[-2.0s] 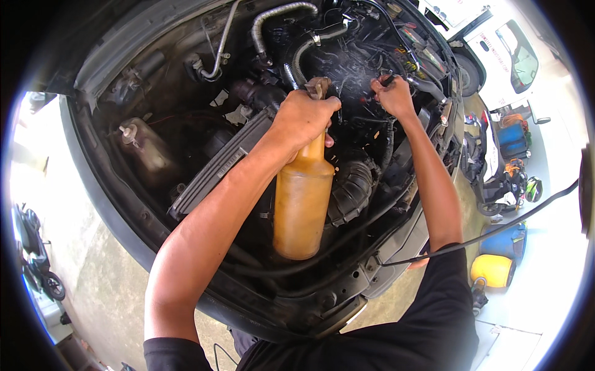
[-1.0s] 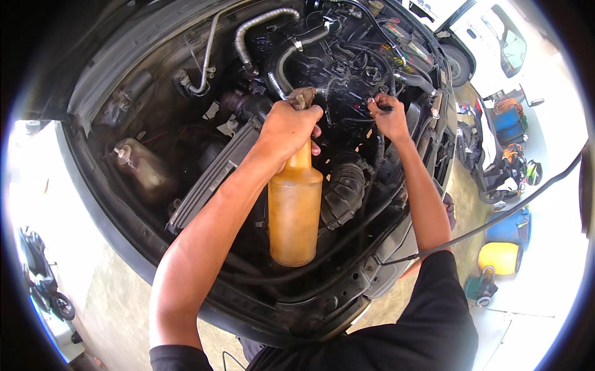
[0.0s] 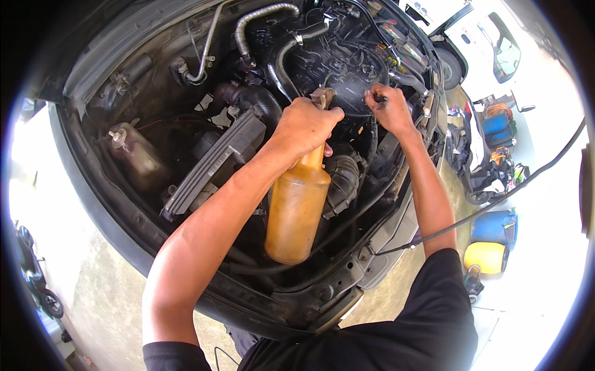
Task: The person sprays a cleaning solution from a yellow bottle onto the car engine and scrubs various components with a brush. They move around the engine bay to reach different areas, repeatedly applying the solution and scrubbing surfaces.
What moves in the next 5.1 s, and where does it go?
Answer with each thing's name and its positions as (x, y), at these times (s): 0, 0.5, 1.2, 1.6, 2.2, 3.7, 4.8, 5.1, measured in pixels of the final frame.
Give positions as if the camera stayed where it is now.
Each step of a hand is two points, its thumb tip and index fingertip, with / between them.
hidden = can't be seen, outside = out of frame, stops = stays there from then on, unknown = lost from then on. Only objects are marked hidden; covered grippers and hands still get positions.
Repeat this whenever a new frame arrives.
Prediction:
yellow spray bottle: (300, 187) (301, 190) (300, 182) (298, 178) (295, 176) (298, 174) (291, 170) (249, 78)
black brush with red band: (378, 98) (390, 131) (379, 98) (373, 85) (362, 87) (361, 93) (390, 110) (493, 158)
left hand: (339, 114)/(329, 126) (344, 120)/(334, 128) (333, 108)/(328, 114) (324, 104)/(316, 117) (320, 104)/(307, 96) (321, 104)/(308, 90) (324, 92)/(312, 73) outside
right hand: (368, 97)/(373, 98) (381, 118)/(386, 126) (371, 88)/(374, 94) (366, 74)/(367, 84) (356, 80)/(359, 87) (362, 85)/(363, 91) (397, 103)/(390, 101) (504, 177)/(497, 162)

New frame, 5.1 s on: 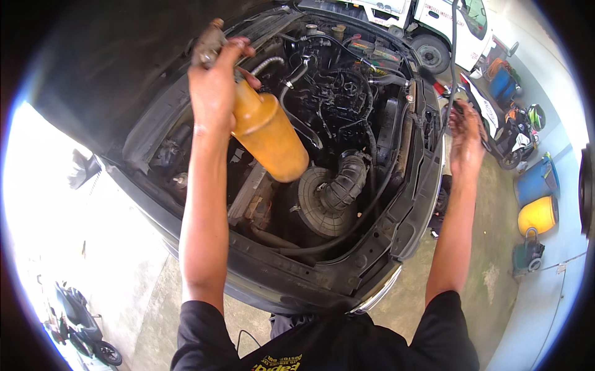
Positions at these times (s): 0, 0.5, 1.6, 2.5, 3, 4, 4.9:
yellow spray bottle: (258, 119) (220, 135) (226, 153) (226, 149) (243, 144) (235, 151) (228, 153)
black brush with red band: (453, 102) (368, 139) (312, 117) (361, 171) (363, 179) (373, 173) (372, 171)
left hand: (239, 44)/(227, 30) (242, 81)/(247, 74) (261, 118)/(257, 119) (264, 116)/(258, 116) (264, 114)/(258, 115) (267, 111)/(262, 111) (261, 118)/(260, 121)
right hand: (468, 111)/(460, 103) (377, 150)/(383, 138) (313, 118)/(315, 113) (368, 187)/(370, 181) (371, 197)/(375, 186) (370, 196)/(379, 183) (376, 199)/(383, 182)

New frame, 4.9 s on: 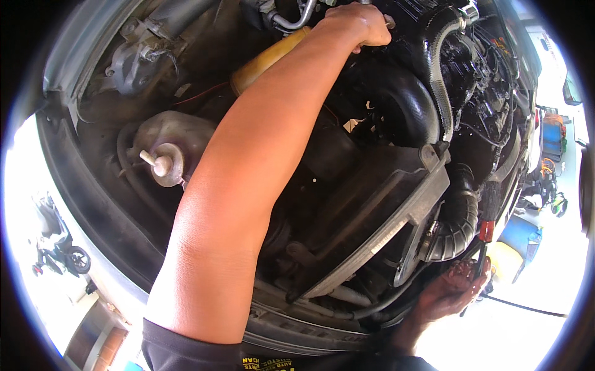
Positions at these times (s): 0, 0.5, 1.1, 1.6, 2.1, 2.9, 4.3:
yellow spray bottle: (277, 56) (272, 45) (231, 71) (242, 69) (277, 95) (272, 81) (279, 78)
black brush with red band: (484, 243) (479, 239) (476, 228) (475, 227) (511, 256) (513, 229) (515, 222)
left hand: (376, 30)/(364, 30) (378, 41)/(372, 33) (336, 106)/(331, 91) (334, 96)/(325, 83) (326, 108)/(318, 98) (328, 101)/(322, 94) (336, 93)/(322, 88)
right hand: (470, 287)/(483, 266) (478, 281)/(481, 255) (478, 256)/(479, 236) (476, 253)/(478, 233) (508, 287)/(511, 261) (527, 229)/(523, 214) (529, 215)/(526, 204)

